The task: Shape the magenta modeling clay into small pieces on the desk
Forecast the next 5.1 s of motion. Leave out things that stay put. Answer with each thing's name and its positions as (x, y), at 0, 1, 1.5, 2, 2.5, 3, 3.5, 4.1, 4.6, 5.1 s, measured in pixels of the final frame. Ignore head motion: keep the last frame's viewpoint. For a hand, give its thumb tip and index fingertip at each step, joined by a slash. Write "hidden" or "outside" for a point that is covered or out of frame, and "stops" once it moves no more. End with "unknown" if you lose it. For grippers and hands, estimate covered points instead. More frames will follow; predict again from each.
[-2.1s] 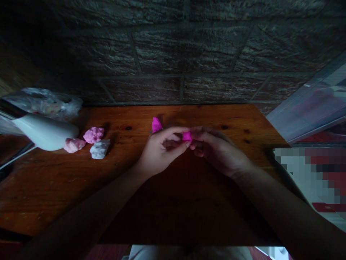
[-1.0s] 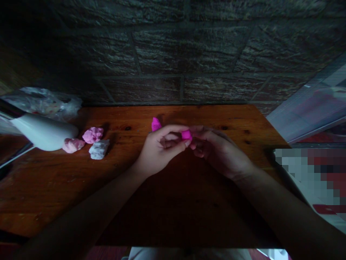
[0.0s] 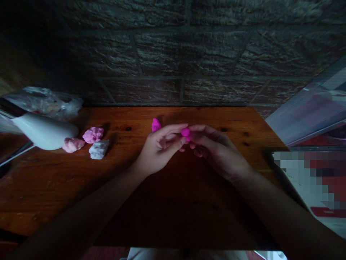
right hand: (189, 135)/(188, 131) (190, 132)/(188, 132) (190, 133)/(187, 134) (188, 133)/(187, 134) (191, 132)/(187, 132) (189, 133)/(187, 131) (189, 132)/(188, 129) (193, 128)/(191, 125) (193, 130)/(188, 127) (192, 131)/(188, 130)

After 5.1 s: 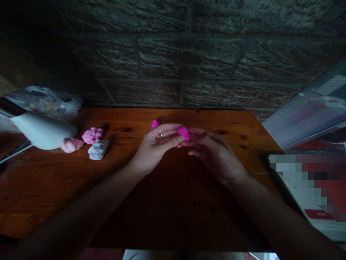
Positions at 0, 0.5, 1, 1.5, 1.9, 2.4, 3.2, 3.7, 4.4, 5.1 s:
left hand: (186, 139)/(183, 127) (186, 140)/(184, 128) (187, 141)/(185, 129) (185, 136)/(183, 127) (183, 133)/(183, 125) (182, 131)/(183, 135) (181, 131)/(184, 127) (184, 136)/(187, 128) (184, 139)/(187, 128) (185, 140)/(189, 130)
right hand: (191, 134)/(188, 132) (190, 136)/(187, 134) (189, 136)/(187, 135) (191, 134)/(187, 133) (191, 134)/(188, 132) (185, 142)/(181, 131) (182, 143)/(185, 137) (185, 139)/(185, 136) (185, 138)/(186, 137) (184, 139)/(186, 139)

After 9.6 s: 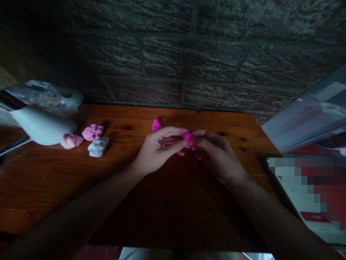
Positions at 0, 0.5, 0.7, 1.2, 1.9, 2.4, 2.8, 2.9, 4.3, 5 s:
left hand: (190, 144)/(189, 133) (190, 145)/(188, 133) (190, 145)/(187, 133) (190, 143)/(187, 133) (186, 136)/(187, 127) stops

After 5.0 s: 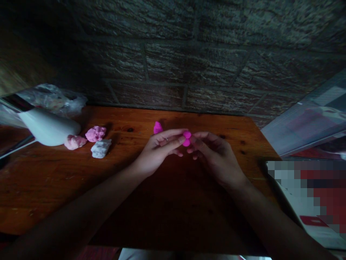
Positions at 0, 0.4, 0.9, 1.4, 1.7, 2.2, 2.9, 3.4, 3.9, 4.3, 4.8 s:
small magenta clay piece: (187, 138) (187, 137) (184, 136) (186, 134) (192, 135) (193, 139) (194, 142) (193, 141) (195, 137) (194, 143) (194, 142)
left hand: (187, 140)/(189, 131) (189, 144)/(190, 131) (188, 142)/(187, 130) (188, 144)/(186, 132) (194, 149)/(192, 130) (192, 150)/(193, 133) (192, 154)/(196, 137) (192, 153)/(196, 136) (192, 149)/(195, 136) (195, 154)/(194, 140) (194, 154)/(192, 141)
right hand: (191, 139)/(189, 139) (191, 138)/(190, 138) (191, 138)/(189, 137) (185, 147)/(184, 138) (193, 146)/(189, 136) (198, 139)/(192, 132) (199, 139)/(193, 136) (198, 139)/(190, 138) (200, 141)/(195, 133) (197, 148)/(193, 138) (198, 149)/(192, 138)

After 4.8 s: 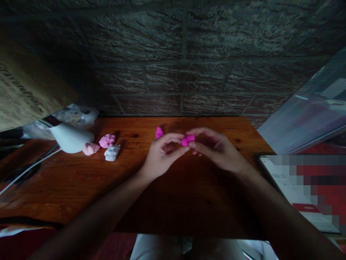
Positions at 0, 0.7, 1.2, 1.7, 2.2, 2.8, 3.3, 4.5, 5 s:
left hand: (189, 150)/(187, 139) (188, 148)/(186, 139) (187, 144)/(188, 136) (187, 142)/(190, 137) (185, 141)/(190, 136) (190, 149)/(183, 139) (189, 147)/(185, 136) (188, 147)/(186, 136) (173, 139)/(173, 134)
right hand: (190, 145)/(186, 137) (190, 144)/(186, 133) (190, 144)/(185, 133) (193, 137)/(186, 136) (192, 139)/(186, 133) (191, 138)/(187, 131) (192, 137)/(187, 130) (188, 143)/(185, 133) (184, 142)/(185, 135)

